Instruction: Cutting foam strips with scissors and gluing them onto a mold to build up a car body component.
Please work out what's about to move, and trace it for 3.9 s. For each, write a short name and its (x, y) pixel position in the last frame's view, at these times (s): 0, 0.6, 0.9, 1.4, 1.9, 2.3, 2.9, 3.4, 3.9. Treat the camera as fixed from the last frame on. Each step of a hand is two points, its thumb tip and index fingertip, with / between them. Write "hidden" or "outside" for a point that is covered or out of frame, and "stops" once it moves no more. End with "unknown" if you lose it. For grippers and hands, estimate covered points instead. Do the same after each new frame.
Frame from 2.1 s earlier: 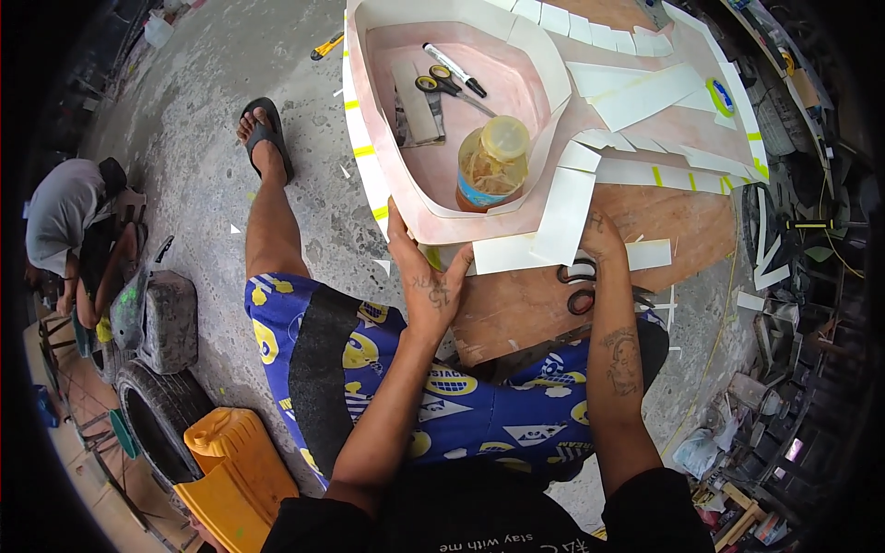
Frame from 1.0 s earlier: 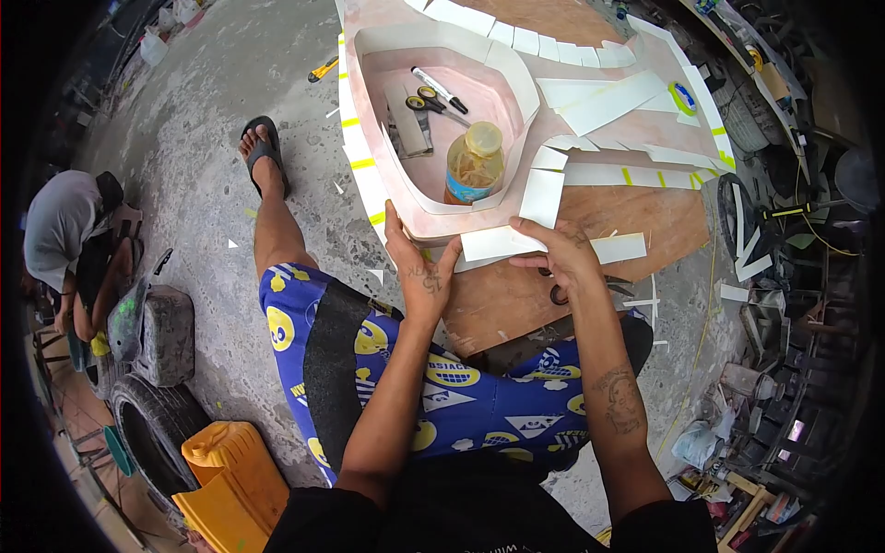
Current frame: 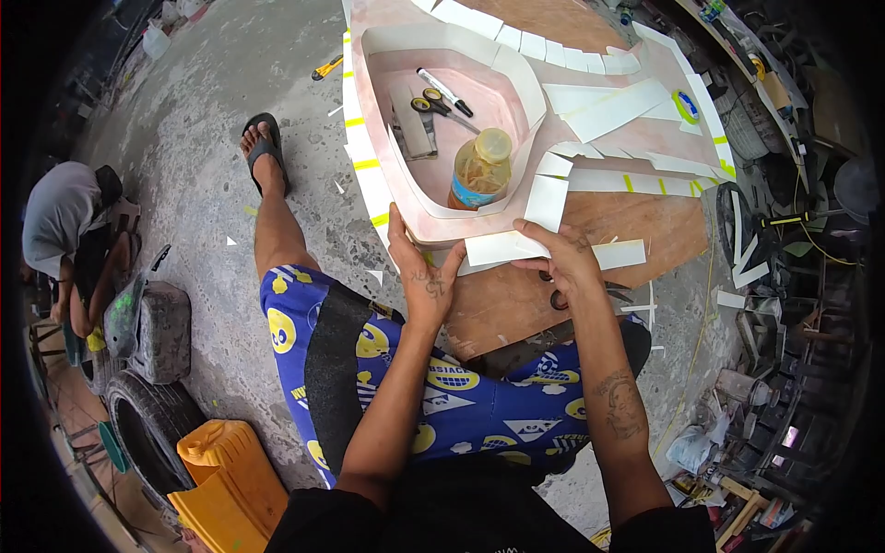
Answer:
right hand: (521, 221)/(520, 223) (524, 223)/(523, 222) (525, 225)/(522, 223) (526, 225)/(523, 223) (523, 229)/(525, 227) (518, 241)/(517, 244) (551, 207)/(531, 218) (529, 214)/(519, 221) (509, 227)/(515, 215)

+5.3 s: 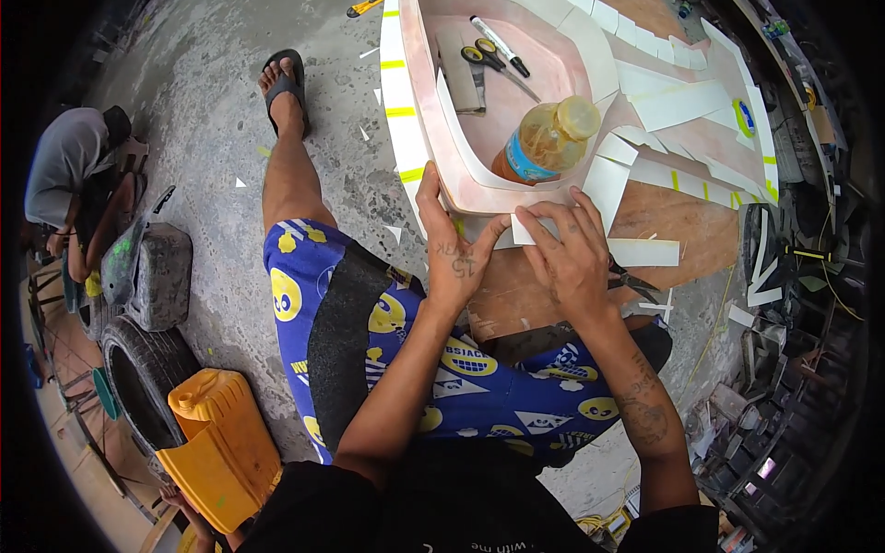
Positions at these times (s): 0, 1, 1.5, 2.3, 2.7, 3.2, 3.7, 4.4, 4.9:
left hand: (510, 220)/(435, 168) (511, 217)/(438, 169) (529, 224)/(426, 166) (500, 235)/(457, 212) (543, 223)/(546, 224) (528, 240)/(526, 224) (534, 250)/(538, 231) (536, 253)/(542, 239) (539, 240)/(543, 231)
right hand: (532, 242)/(525, 208) (542, 240)/(527, 209) (577, 252)/(571, 233) (601, 187)/(582, 194) (567, 192)/(566, 185) (561, 204)/(561, 193) (569, 208)/(565, 207) stops

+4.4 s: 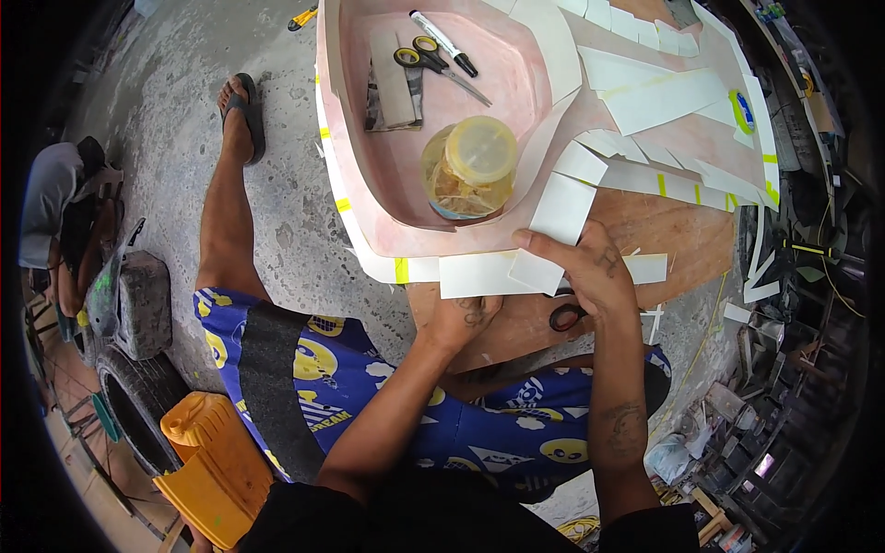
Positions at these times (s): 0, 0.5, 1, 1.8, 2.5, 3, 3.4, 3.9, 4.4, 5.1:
left hand: (494, 280)/(500, 265) (493, 270)/(497, 260) (491, 274)/(497, 264) (495, 275)/(500, 264) (489, 278)/(497, 265) (492, 277)/(498, 264) (485, 272)/(493, 258) (476, 278)/(480, 262) (451, 253)/(467, 259) (438, 249)/(444, 277)
right hand: (522, 240)/(525, 225) (519, 238)/(521, 224) (519, 241)/(523, 226) (519, 240)/(524, 227) (525, 236)/(525, 240) (516, 252)/(519, 240) (513, 260)/(517, 240) (512, 238)/(513, 228) (511, 234)/(515, 222) (521, 243)/(527, 229)

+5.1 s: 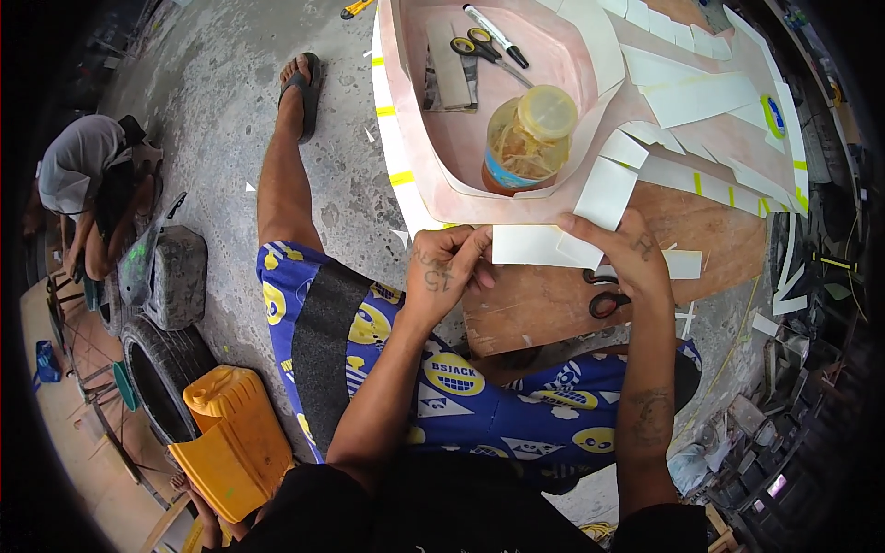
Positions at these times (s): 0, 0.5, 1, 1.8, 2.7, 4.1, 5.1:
long white foam strip: (678, 264) (678, 264) (678, 264) (678, 264) (678, 264) (678, 264) (624, 242)
left hand: (491, 227)/(494, 256) (496, 229)/(500, 254) (498, 231)/(503, 260) (506, 224)/(513, 244) (465, 251)/(451, 238) (474, 232)/(488, 215) (577, 264)/(571, 252)
right hand: (569, 226)/(574, 215) (521, 270)/(512, 222) (531, 266)/(515, 221) (622, 240)/(616, 231) (563, 205)/(559, 206) (579, 241)/(558, 219) (621, 257)/(625, 225)

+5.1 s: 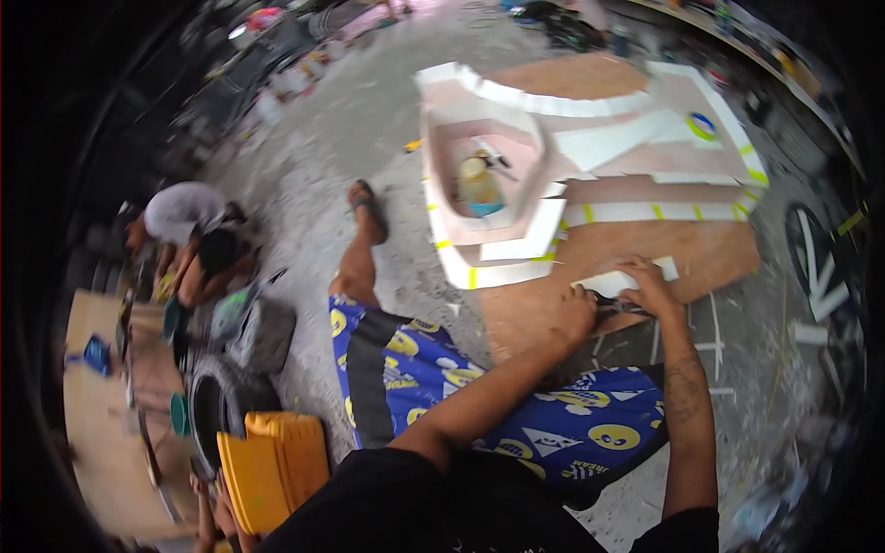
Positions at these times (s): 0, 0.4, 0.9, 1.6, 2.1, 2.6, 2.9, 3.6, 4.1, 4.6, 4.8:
large black-handled scissors: (611, 306) (564, 345) (400, 371) (417, 372) (441, 369) (446, 377) (453, 383) (469, 385) (522, 315) (533, 300) (522, 300)
long white foam strip: (622, 281) (617, 267) (619, 253) (469, 313) (473, 322) (471, 330) (479, 335) (537, 342) (654, 287) (638, 295) (638, 295)
short white foam piece: hidden hidden hidden hidden hidden hidden hidden (456, 317) (600, 276) (612, 241) (583, 282)
left hand: (585, 307)/(581, 300) (543, 356)/(533, 335) (420, 397)/(421, 372) (430, 415)/(435, 410) (447, 413)/(448, 403) (448, 426)/(449, 413) (453, 434)/(451, 426) (455, 436)/(454, 427) (501, 342)/(493, 339) (513, 324)/(511, 311) (544, 329)/(551, 292)
right hand: (623, 293)/(617, 265) (627, 273)/(634, 262) (634, 249)/(635, 240) (479, 301)/(472, 279) (480, 311)/(475, 284) (484, 328)/(464, 293) (488, 329)/(460, 310) (515, 329)/(484, 310) (630, 283)/(612, 270) (616, 251)/(615, 241) (596, 283)/(594, 268)

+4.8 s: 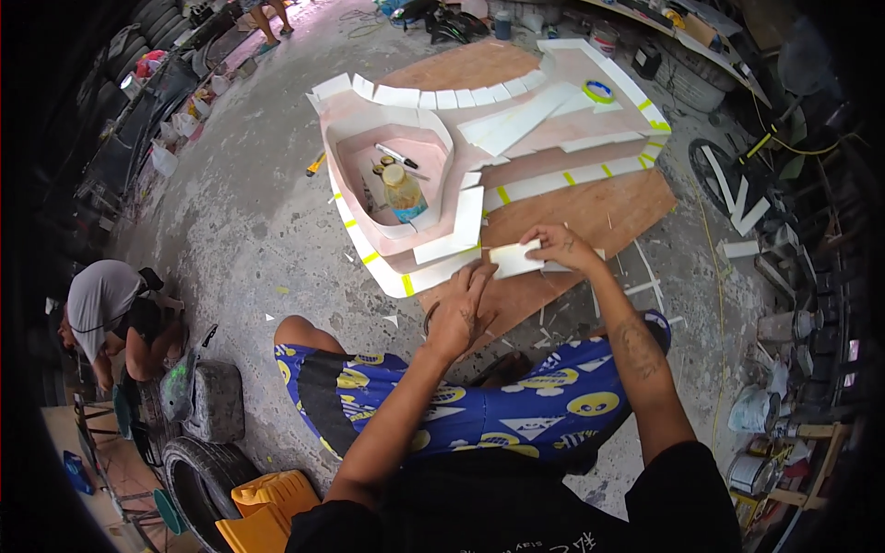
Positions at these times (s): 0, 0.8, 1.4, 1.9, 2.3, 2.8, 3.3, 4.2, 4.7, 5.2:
short white foam piece: (516, 259) (526, 320) (534, 312) (533, 316) (534, 317) (537, 319) (537, 318) (537, 317) (533, 316) (529, 312)
left hand: (491, 310)/(489, 275) (513, 325)/(515, 304) (528, 314)/(527, 302) (530, 315)/(529, 305) (529, 317)/(528, 306) (528, 314)/(528, 307) (530, 316)/(526, 315) (528, 319)/(525, 315) (520, 322)/(520, 314) (517, 320)/(517, 315)
right hand: (527, 257)/(522, 244) (532, 314)/(534, 309) (534, 309)/(538, 303) (544, 308)/(542, 292) stops

